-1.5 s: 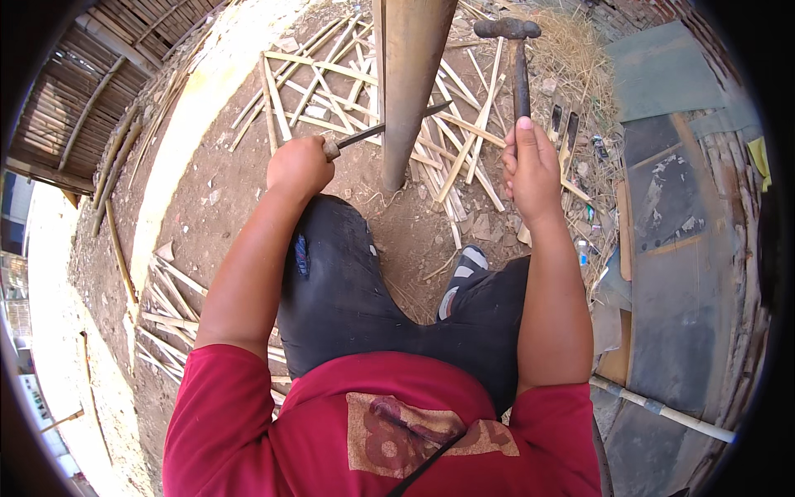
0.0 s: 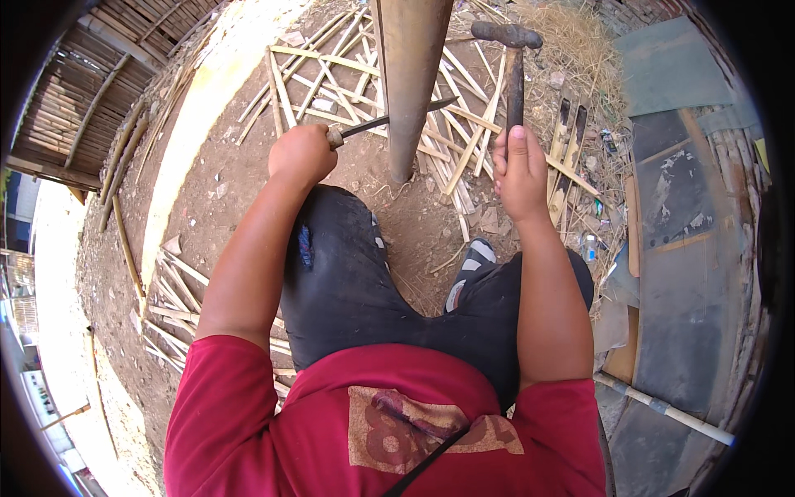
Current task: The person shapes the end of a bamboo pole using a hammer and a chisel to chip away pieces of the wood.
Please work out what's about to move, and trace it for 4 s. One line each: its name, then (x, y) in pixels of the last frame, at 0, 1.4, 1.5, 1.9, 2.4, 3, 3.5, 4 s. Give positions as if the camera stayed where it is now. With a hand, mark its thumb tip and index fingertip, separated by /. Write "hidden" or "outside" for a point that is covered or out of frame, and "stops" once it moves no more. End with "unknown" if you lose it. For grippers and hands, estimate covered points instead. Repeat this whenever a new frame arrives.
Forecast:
hammer with dark handle: (514, 77) (509, 76) (502, 85) (479, 94) (477, 110) (481, 98) (478, 104) (497, 87)
thick bamboo pole: (410, 75) (396, 73) (393, 72) (406, 74) (404, 73) (405, 77) (411, 64) (396, 66)
right hand: (497, 135)/(488, 160) (499, 128)/(486, 156) (499, 129)/(486, 156) (484, 138)/(473, 165) (491, 143)/(486, 166) (485, 145)/(474, 170) (489, 135)/(482, 159) (506, 131)/(494, 156)

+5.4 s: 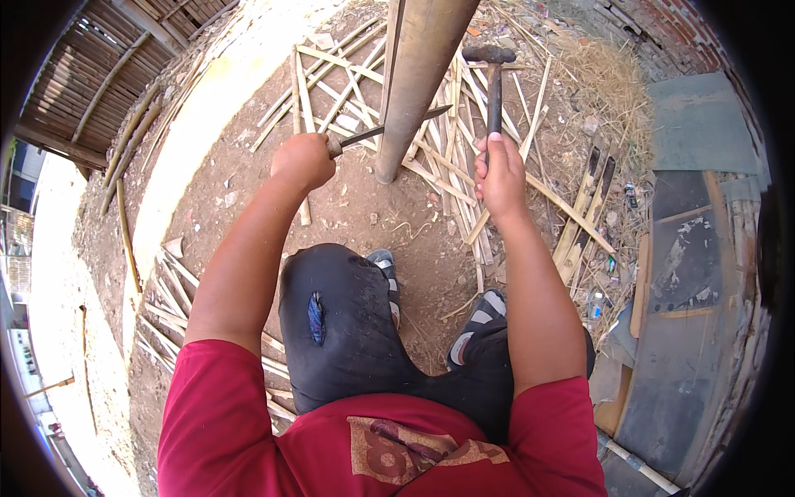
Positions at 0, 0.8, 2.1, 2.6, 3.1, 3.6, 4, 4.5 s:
hammer with dark handle: (494, 87) (495, 86) (471, 92) (445, 122) (451, 118) (466, 102) (477, 92) (466, 105)
thick bamboo pole: (417, 75) (407, 75) (382, 78) (398, 75) (407, 77) (399, 78) (389, 80) (381, 78)
left hand: (323, 160)/(320, 154) (318, 156)/(313, 151) (308, 154)/(304, 151) (313, 156)/(311, 151) (317, 153)/(312, 150) (311, 154)/(310, 150) stops
right hand: (493, 136)/(475, 150) (494, 138)/(482, 158) (475, 132)/(465, 151) (454, 154)/(448, 174) (464, 153)/(458, 174) (471, 144)/(464, 166) (478, 132)/(468, 153) (466, 145)/(455, 167)

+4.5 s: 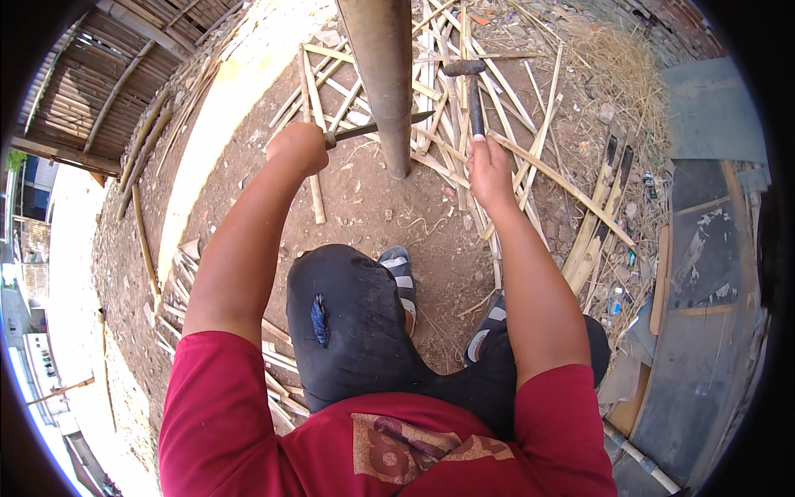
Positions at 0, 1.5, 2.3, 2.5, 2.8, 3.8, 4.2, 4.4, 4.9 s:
hammer with dark handle: (475, 96) (468, 128) (474, 120) (486, 116) (496, 104) (455, 151) (458, 132) (502, 93) (473, 117)
long blade with wooden handle: (366, 129) (392, 134) (386, 132) (392, 135) (387, 133) stops
thick bamboo pole: (386, 72) (449, 77) (429, 76) (444, 80) (427, 81) (411, 76) (404, 79) (409, 86) (415, 87)
left hand: (315, 150)/(312, 149) (339, 150)/(338, 149) (333, 151)/(332, 148) (341, 154)/(340, 151) (333, 153)/(333, 150) (328, 152)/(326, 148) (325, 150)/(322, 146) (328, 152)/(325, 149) (333, 149)/(330, 147)
right hand: (477, 138)/(467, 161) (475, 154)/(468, 173) (480, 154)/(470, 171) (486, 151)/(481, 169) (494, 148)/(485, 163) (470, 173)/(469, 184) (467, 161)/(467, 179) (496, 131)/(484, 146) (472, 154)/(467, 169)

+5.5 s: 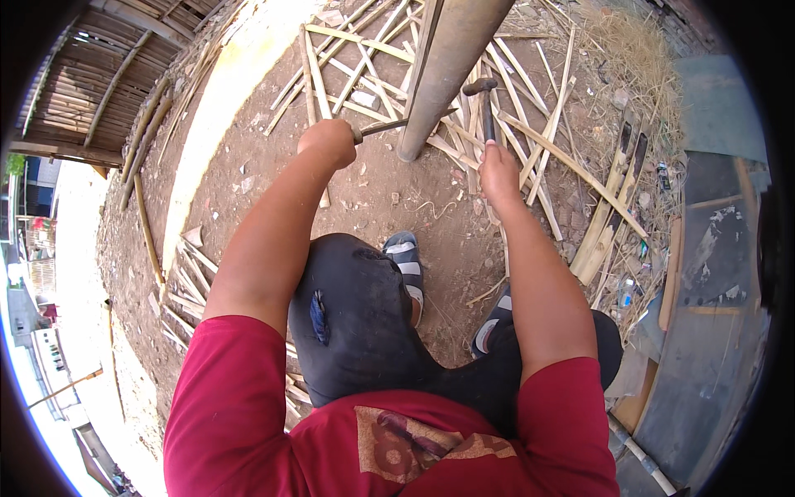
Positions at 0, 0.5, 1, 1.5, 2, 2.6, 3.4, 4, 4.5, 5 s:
hammer with dark handle: (487, 109) (507, 95) (483, 108) (470, 121) (487, 101) (465, 128) (471, 128) (495, 90) (457, 122) (470, 110)
thick bamboo pole: (445, 66) (458, 72) (456, 59) (439, 56) (446, 58) (475, 11) (440, 39) (425, 54) (433, 53) (427, 62)
right hand: (491, 141)/(478, 157) (505, 135)/(492, 153) (488, 141)/(483, 160) (480, 149)/(473, 162) (492, 136)/(481, 157) (480, 152)/(472, 171) (481, 155)/(477, 172) (492, 127)/(481, 143) (473, 143)/(465, 163) (478, 140)/(467, 158)

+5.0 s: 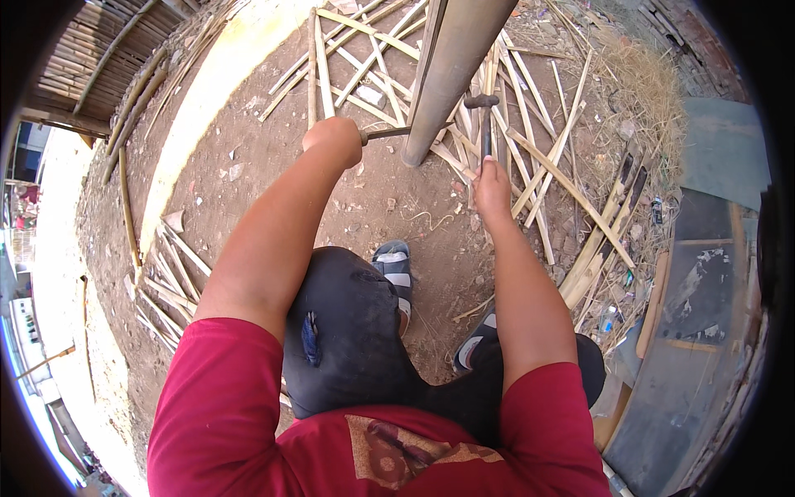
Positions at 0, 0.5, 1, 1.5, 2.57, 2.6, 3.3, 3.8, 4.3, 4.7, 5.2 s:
hammer with dark handle: (486, 125) (507, 111) (467, 142) (448, 124) (419, 152) (417, 149) (428, 123) (414, 153) (507, 114) (476, 130) (508, 108)
thick bamboo pole: (450, 68) (444, 70) (450, 70) (466, 57) (474, 54) (468, 56) (464, 56) (465, 57) (448, 72) stops
right hand: (489, 158)/(475, 174) (493, 148)/(473, 161) (475, 167)/(468, 183) (451, 173)/(453, 187) (430, 183)/(432, 197) (428, 184)/(431, 197) (429, 173)/(431, 183) (423, 185)/(431, 195) (533, 142)/(536, 172) (480, 165)/(472, 180) (503, 142)/(490, 160)

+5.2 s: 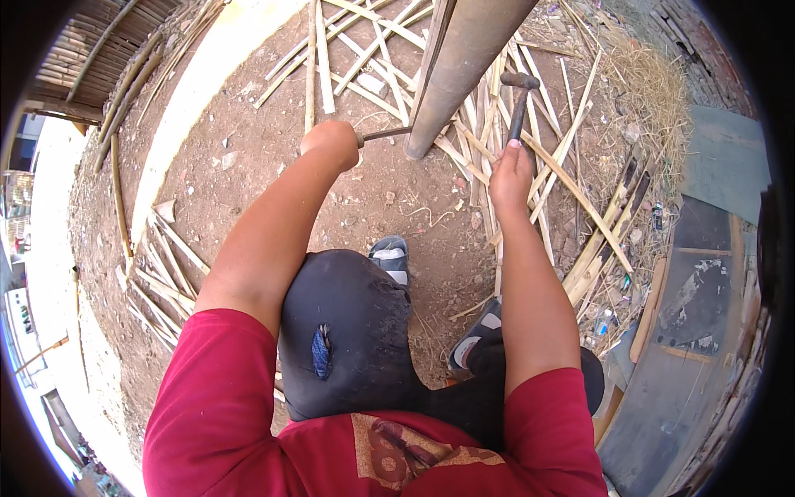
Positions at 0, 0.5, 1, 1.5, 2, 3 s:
hammer with dark handle: (519, 107) (472, 140) (505, 123) (504, 129) (474, 138) (467, 151)
thick bamboo pole: (457, 66) (496, 46) (513, 28) (502, 33) (506, 35) (497, 35)
right hand: (512, 142)/(497, 159) (487, 157)/(480, 176) (501, 154)/(488, 172) (494, 160)/(488, 174) (478, 161)/(479, 179) (467, 173)/(470, 183)

